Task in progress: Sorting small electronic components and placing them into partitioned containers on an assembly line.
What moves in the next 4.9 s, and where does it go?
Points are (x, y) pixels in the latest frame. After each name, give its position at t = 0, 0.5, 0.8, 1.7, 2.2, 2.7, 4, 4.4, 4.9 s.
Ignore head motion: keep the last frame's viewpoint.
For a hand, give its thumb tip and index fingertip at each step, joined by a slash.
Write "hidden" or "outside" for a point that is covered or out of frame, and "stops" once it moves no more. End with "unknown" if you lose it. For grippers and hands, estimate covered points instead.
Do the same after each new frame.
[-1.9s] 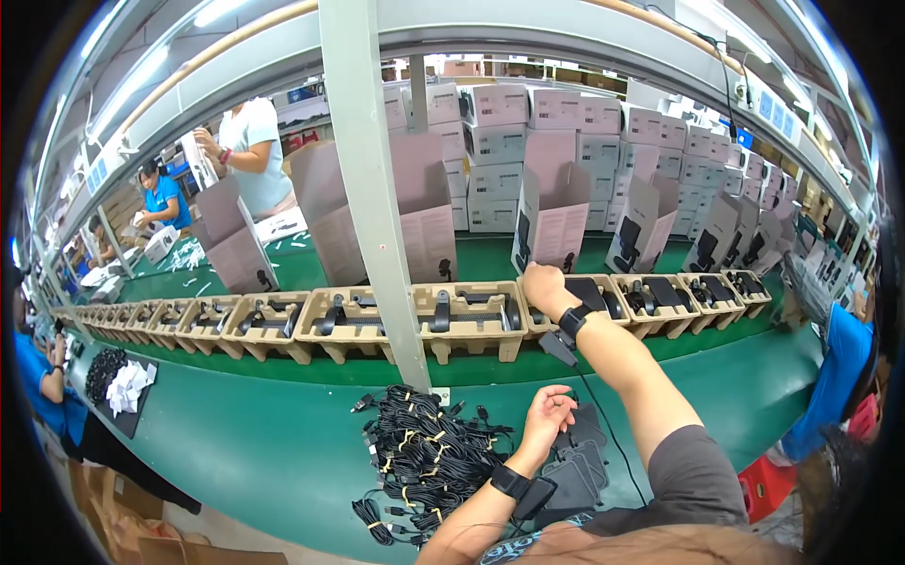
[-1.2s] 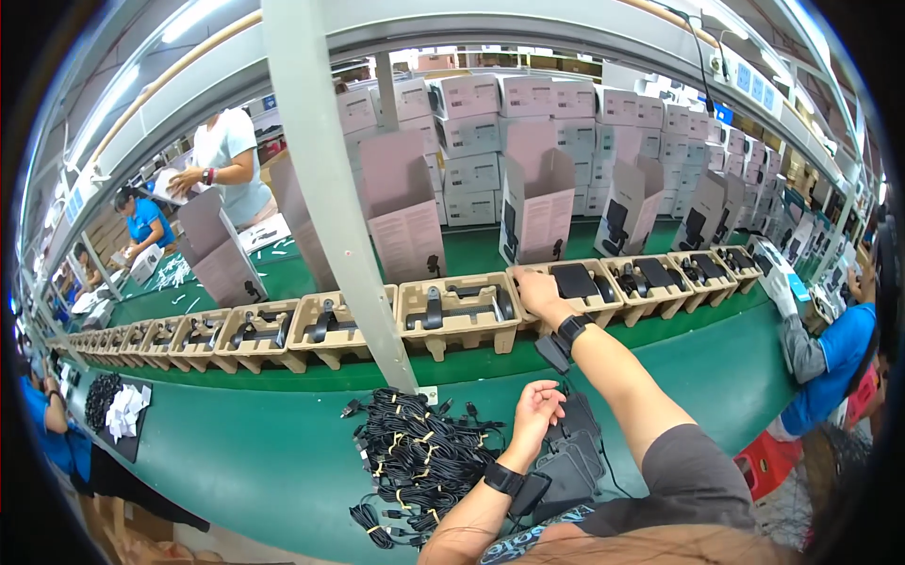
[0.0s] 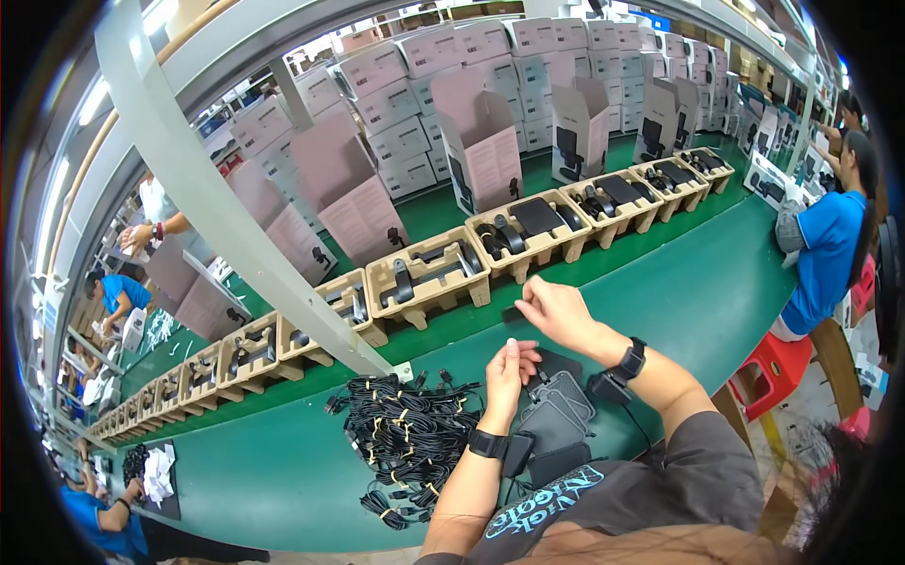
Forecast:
black square plate: (515, 314) (467, 316) (470, 315) (435, 257) stops
bundled black cable: hidden hidden hidden hidden (381, 380) (434, 350) (395, 265) (397, 289) (400, 286)
left hand: (513, 342)/(529, 340) (484, 345)/(491, 332) (487, 345)/(495, 335) (522, 353)/(515, 337) (514, 359)/(515, 356) (474, 349)/(488, 349) (432, 362)/(428, 352) stops
right hand: (523, 311)/(533, 305) (498, 354)/(502, 344) (469, 303)/(471, 280) (398, 350)/(405, 341) (395, 398)/(390, 372) (454, 353)/(434, 332) (397, 255)/(406, 238) (393, 263)/(392, 257) (389, 264)/(389, 255)

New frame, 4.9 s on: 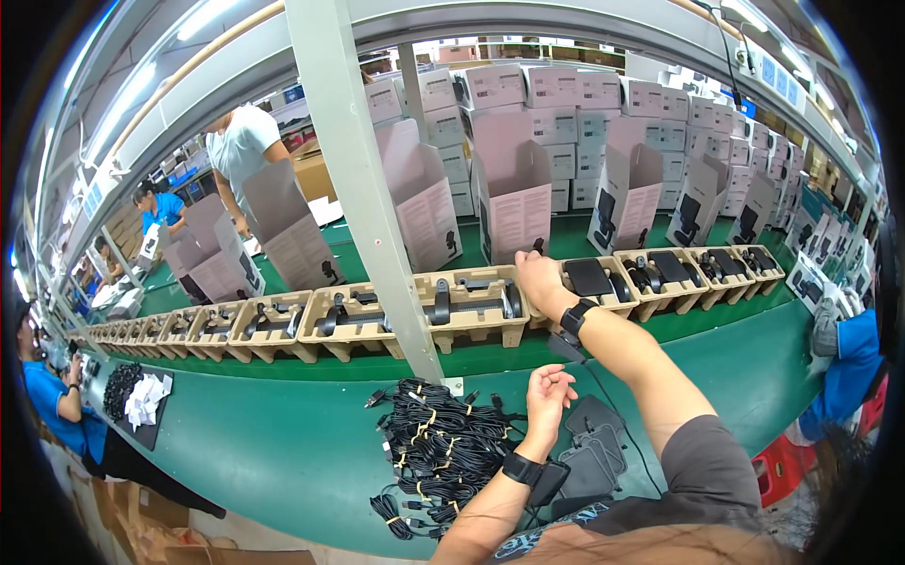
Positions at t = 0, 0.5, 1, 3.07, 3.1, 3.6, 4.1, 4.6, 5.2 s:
black square plate: hidden hidden hidden (504, 294) (500, 287) (485, 282) stops
bundled black cable: hidden hidden hidden hidden hidden hidden (404, 411) (447, 350) (438, 360)
left hand: (568, 378)/(564, 368) (560, 383)/(559, 375) (551, 390)/(551, 379) (497, 399)/(493, 380) (498, 400)/(495, 381) (505, 399)/(504, 383) (517, 407)/(516, 399) (516, 396)/(518, 380) (470, 381)/(465, 370)
right hand: (528, 271)/(531, 262) (531, 274)/(540, 267) (535, 284)/(543, 282) (520, 298)/(530, 289) (515, 285)/(525, 278) (497, 276)/(506, 264) (398, 422)/(410, 405) (454, 337)/(454, 343) (453, 364)/(448, 345)

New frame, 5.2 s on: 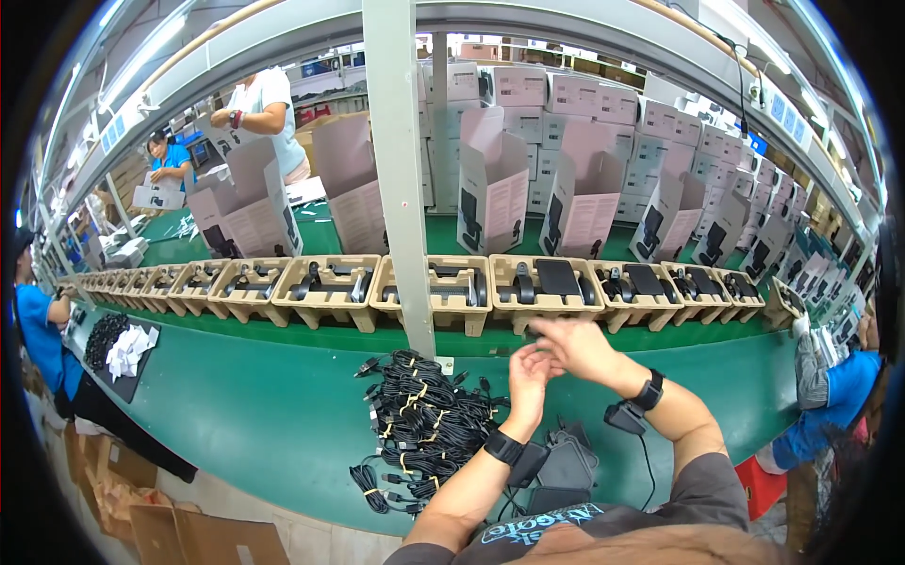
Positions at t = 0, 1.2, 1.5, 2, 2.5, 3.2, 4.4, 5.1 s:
black square plate: hidden hidden hidden hidden hidden (507, 419) (504, 342) (456, 278)
bundled black cable: (534, 336) hidden hidden (504, 293) (506, 282) stops
pile of black plates: (566, 466) (566, 466) (566, 466) (566, 466) (524, 476) (527, 421) (466, 411) (466, 411)
left hand: (545, 362)/(540, 351) (540, 373)/(538, 361) (537, 374)/(535, 364) (513, 378)/(513, 361) (491, 375)/(489, 360) (481, 378)/(482, 364) (460, 375)/(460, 361) (466, 382)/(467, 365)
right hand: (542, 343)/(537, 324) (500, 275)/(511, 268) (506, 279)/(509, 273) (508, 294)/(509, 287) (520, 513)/(506, 462) (511, 446)/(523, 403) (522, 332)/(525, 325) (464, 281)/(474, 263)

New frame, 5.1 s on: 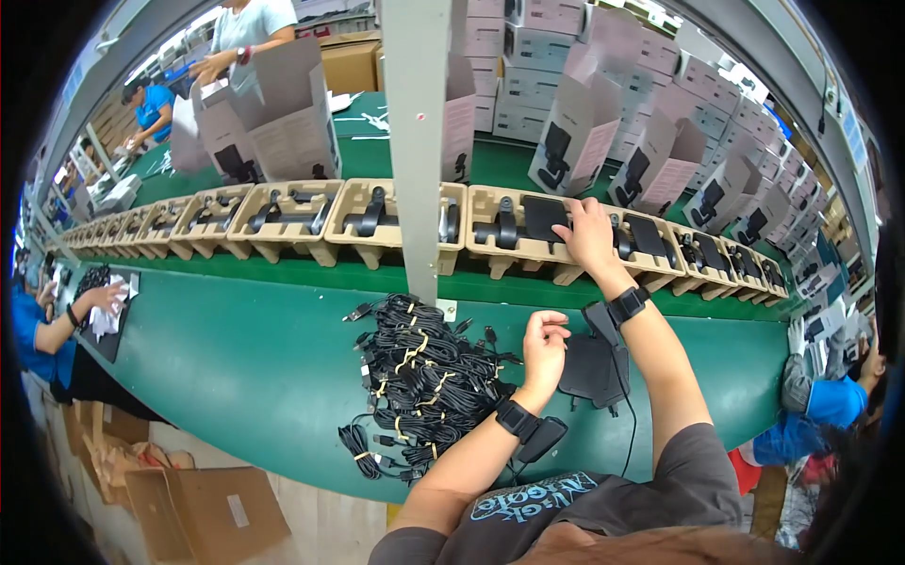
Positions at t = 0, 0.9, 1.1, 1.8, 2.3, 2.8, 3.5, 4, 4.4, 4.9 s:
bundled black cable: hidden (495, 263) (565, 246) (541, 219) hidden hidden hidden (533, 242) stops
left hand: (558, 336)/(564, 318) (573, 330)/(563, 302) (558, 319)/(554, 304) (541, 322)/(535, 308) (534, 326)/(528, 311) (512, 324)/(507, 312) (488, 320)/(487, 303) (471, 310)/(484, 309) (568, 358)/(583, 350) (688, 447)/(704, 443)
right hand: (559, 225)/(572, 208) (518, 277)/(514, 277) (573, 253)/(565, 268) (548, 234)/(554, 210) (504, 213)/(501, 208) (471, 216)/(480, 197) (509, 228)/(521, 210) (723, 472)/(726, 463) (582, 540)/(577, 539) (549, 529)/(546, 532)

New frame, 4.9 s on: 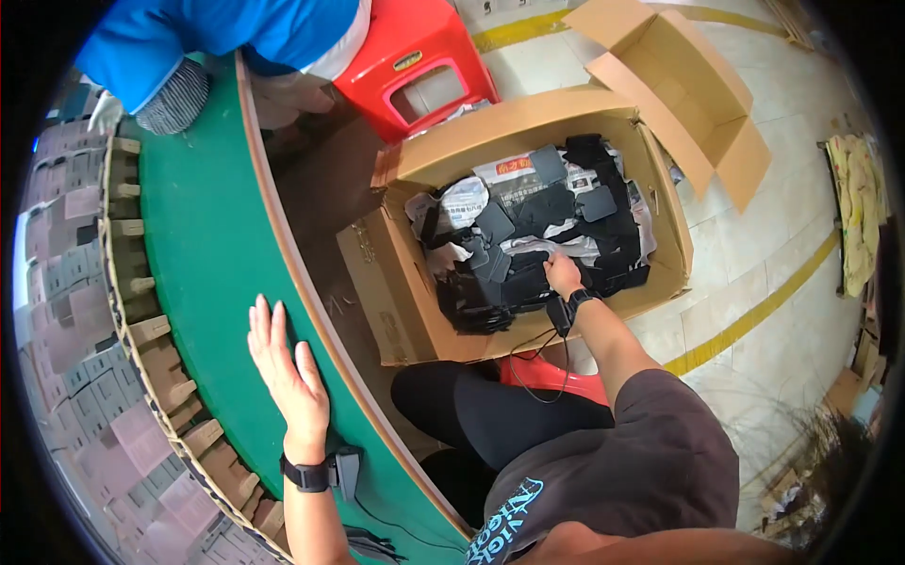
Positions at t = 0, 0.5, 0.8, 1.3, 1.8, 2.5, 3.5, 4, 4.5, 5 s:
stack of black plates: (527, 280) (527, 276) (521, 285) (506, 300) (475, 288) (333, 511) (389, 506) hidden hidden hidden
left hand: (304, 342)/(281, 306) (299, 359)/(269, 326) (297, 366)/(268, 334) (300, 362)/(270, 331) (309, 349)/(286, 321) (363, 534)/(324, 550) (467, 521)/(434, 525) (455, 535)/(426, 537) (453, 550)/(424, 555) (392, 531)/(376, 533)
right hand: (547, 262)/(553, 261) (535, 285)/(551, 250) (529, 298)/(536, 271) (517, 309)/(517, 287) (498, 297)/(493, 268) (357, 513)/(302, 499) (412, 521)/(376, 526) (394, 456)/(374, 480) (401, 490)/(347, 492) outside

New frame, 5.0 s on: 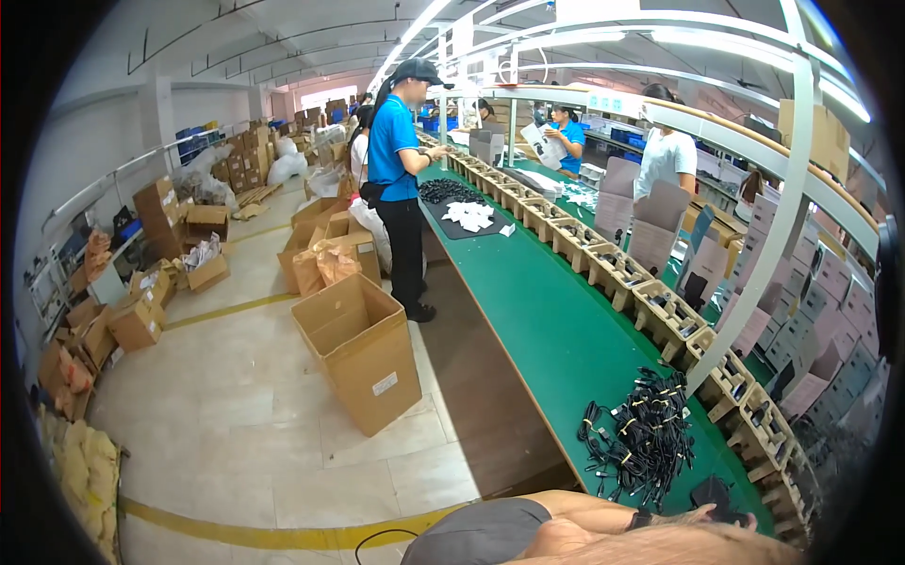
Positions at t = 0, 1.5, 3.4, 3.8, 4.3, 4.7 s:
black square plate: hidden (792, 426) (775, 413) (775, 413) hidden hidden
bundled black cable: hidden hidden (700, 448) (762, 410) (752, 430) (751, 433)
left hand: (705, 536)/(715, 506) (701, 498)/(704, 509) (693, 456)/(694, 461) (690, 463)/(695, 466) (684, 464)/(688, 470) (682, 461)/(684, 465)
right hand: (737, 527)/(753, 515) (798, 444)/(796, 450) (709, 455)/(715, 449) (767, 415)/(776, 414) (771, 411)/(772, 413) (769, 408)/(770, 407)

